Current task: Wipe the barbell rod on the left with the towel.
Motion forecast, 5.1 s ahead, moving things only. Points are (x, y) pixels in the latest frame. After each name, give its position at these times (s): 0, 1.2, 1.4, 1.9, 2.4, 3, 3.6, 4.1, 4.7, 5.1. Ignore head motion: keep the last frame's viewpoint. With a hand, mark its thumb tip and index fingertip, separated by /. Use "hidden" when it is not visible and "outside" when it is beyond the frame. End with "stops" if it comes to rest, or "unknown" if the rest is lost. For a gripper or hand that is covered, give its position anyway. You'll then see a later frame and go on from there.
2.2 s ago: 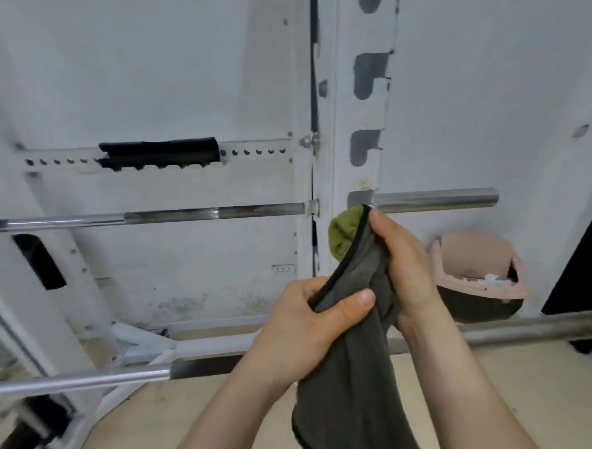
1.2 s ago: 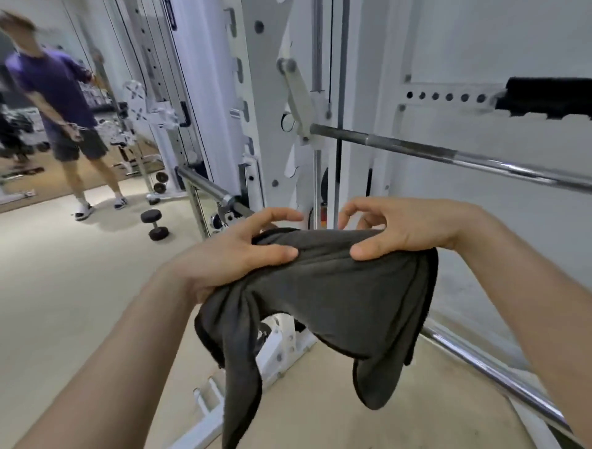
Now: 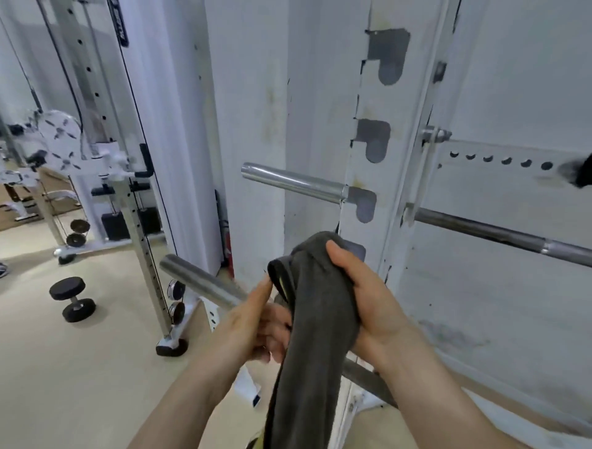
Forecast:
gray and green towel: (313, 338) (250, 184) (255, 182) (271, 202) (265, 191) (267, 200) (266, 204) (286, 204) (292, 203) (314, 204)
left hand: (278, 275)/(296, 328) (246, 144)/(239, 158) (242, 161)/(248, 169) (250, 156)/(250, 174) (252, 173)/(257, 173) (257, 171)/(252, 176) (252, 160)/(251, 172) (250, 164)/(258, 166) (258, 163)/(270, 150) (341, 191)/(345, 187)
right hand: (323, 250)/(288, 267) (254, 159)/(282, 160) (232, 184)/(252, 151) (282, 159)/(300, 182) (261, 182)/(266, 169) (266, 183)/(269, 169) (263, 186)/(268, 174) (270, 191)/(279, 181) (281, 172)/(294, 163) (354, 167)/(356, 165)

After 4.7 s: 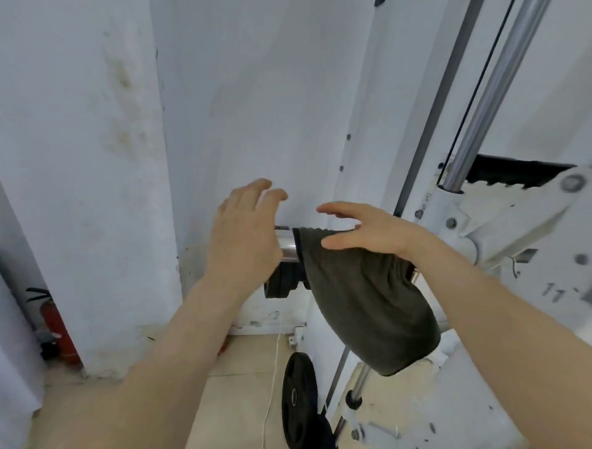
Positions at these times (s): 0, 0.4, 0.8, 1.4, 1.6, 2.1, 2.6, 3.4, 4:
gray and green towel: (365, 292) (350, 268) (328, 289) (371, 289) (300, 287) (253, 306) (161, 328) (393, 292) (384, 288)
left hand: (265, 232)/(279, 201) (397, 244)/(391, 236) (332, 254)/(334, 241) (381, 252)/(384, 240) (299, 255)/(303, 237) (235, 225)/(241, 227) (243, 247)/(259, 256) (283, 246)/(280, 233) (323, 229)/(304, 247)
right hand: (322, 242)/(316, 214) (420, 213)/(404, 206) (406, 209)/(408, 239) (408, 212)/(400, 237) (404, 212)/(400, 233) (406, 210)/(400, 231) (263, 246)/(251, 218) (392, 202)/(395, 219) (373, 218)/(381, 231)

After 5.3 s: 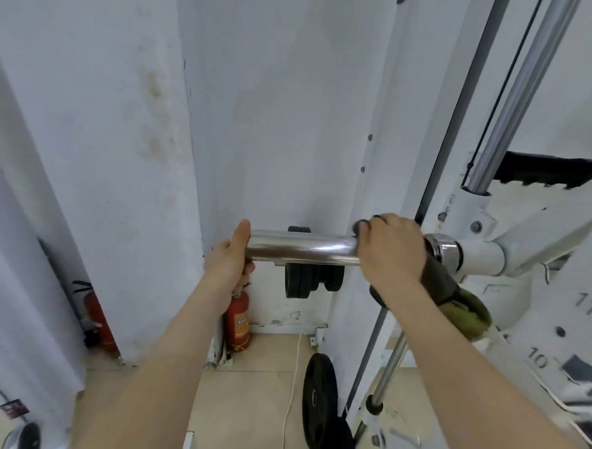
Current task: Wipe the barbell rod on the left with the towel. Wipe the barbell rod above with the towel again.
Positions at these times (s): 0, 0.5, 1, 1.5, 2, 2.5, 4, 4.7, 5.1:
gray and green towel: (430, 282) (381, 285) (354, 299) (293, 320) outside outside outside outside (576, 303)
left hand: (247, 222)/(254, 253) (250, 232)/(254, 229) (266, 265)/(284, 220) (280, 285)/(290, 257) (584, 377)/(530, 316) outside (587, 288)/(588, 260) outside (591, 306)/outside
right hand: (370, 223)/(366, 236) (370, 228)/(370, 226) (383, 235)/(382, 236) (296, 264)/(283, 257) (565, 323)/(503, 296) outside (575, 281)/(547, 235) (581, 300)/(548, 262) (535, 279)/(525, 284)

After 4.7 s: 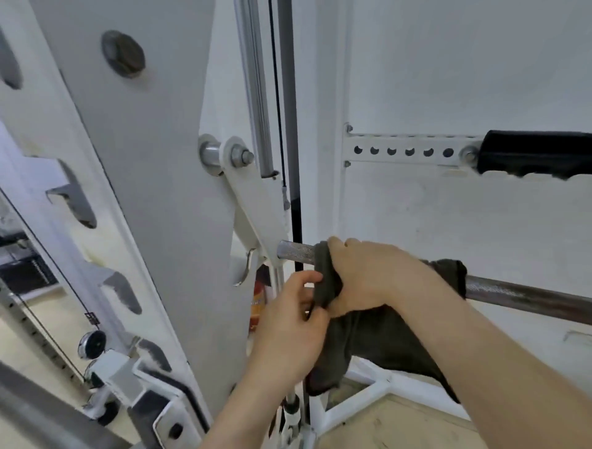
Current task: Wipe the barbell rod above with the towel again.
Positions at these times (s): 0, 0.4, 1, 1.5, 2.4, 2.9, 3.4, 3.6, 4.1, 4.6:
gray and green towel: (375, 324) (345, 314) (419, 336) (415, 324) (549, 354) outside (513, 329) outside (495, 319) (335, 324)
left hand: (320, 308)/(331, 275) (306, 309)/(315, 273) (371, 284)/(369, 266) (451, 316)/(440, 262) outside outside/(570, 320) (544, 314)/(544, 302) (561, 312)/(558, 305) (555, 318)/(561, 310) (326, 266)/(321, 266)
right hand: (320, 305)/(331, 260) (286, 272)/(297, 280) (375, 290)/(384, 284) outside outside outside outside outside outside outside

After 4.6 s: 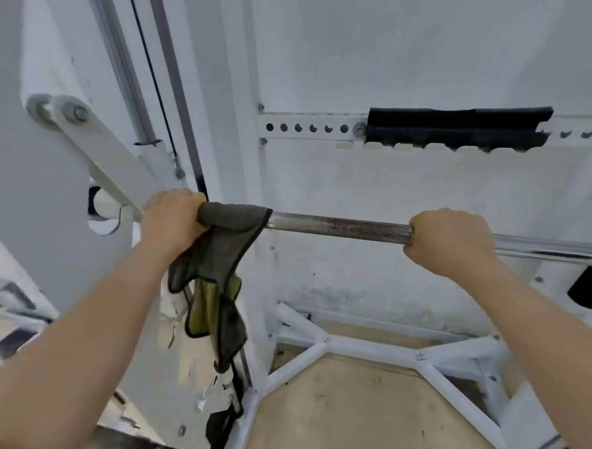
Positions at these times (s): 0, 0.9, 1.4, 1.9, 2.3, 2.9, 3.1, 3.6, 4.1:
gray and green towel: (215, 268) (282, 260) (373, 294) (366, 264) (380, 314) (235, 262) (260, 251) (221, 231) (343, 286)
left hand: (206, 220)/(198, 219) (296, 230)/(298, 226) (389, 266)/(382, 257) (389, 233)/(383, 229) (394, 252)/(397, 231) (232, 186)/(250, 188) (254, 204)/(259, 217) (166, 241)/(164, 199) (311, 265)/(327, 221)
right hand: (413, 236)/(421, 240) (415, 240)/(414, 237) (420, 237)/(417, 229) (420, 244)/(409, 217) (381, 238)/(381, 228) (239, 206)/(239, 198) (297, 231)/(311, 223) (166, 196)/(178, 207) (352, 234)/(372, 231)

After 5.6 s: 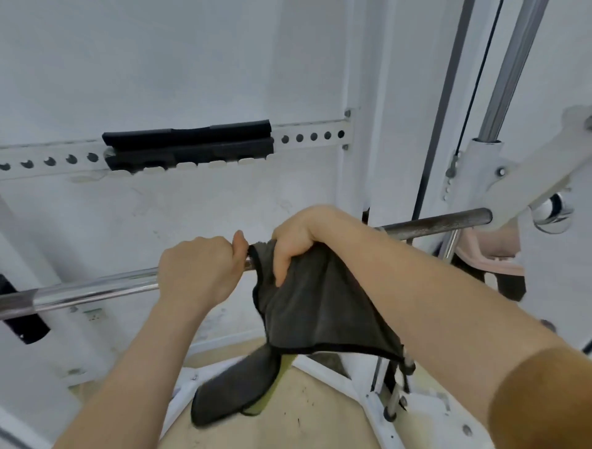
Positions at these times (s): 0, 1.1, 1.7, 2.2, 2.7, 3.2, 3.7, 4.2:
gray and green towel: (305, 319) (309, 325) (298, 288) (377, 296) (350, 284) (379, 282) (466, 246) (439, 262)
left hand: (238, 233)/(215, 266) (225, 243)/(232, 239) (222, 245)/(228, 244) (227, 247)/(224, 256) (225, 239)/(220, 250) (334, 268)/(340, 234) (484, 232)/(452, 213) (469, 239)/(455, 239)
right hand: (279, 286)/(286, 278) (277, 282)/(284, 268) (281, 217)/(307, 243) (386, 224)/(403, 230) (376, 214)/(391, 232) (378, 216)/(394, 231) (473, 267)/(456, 249) (456, 275)/(462, 251)

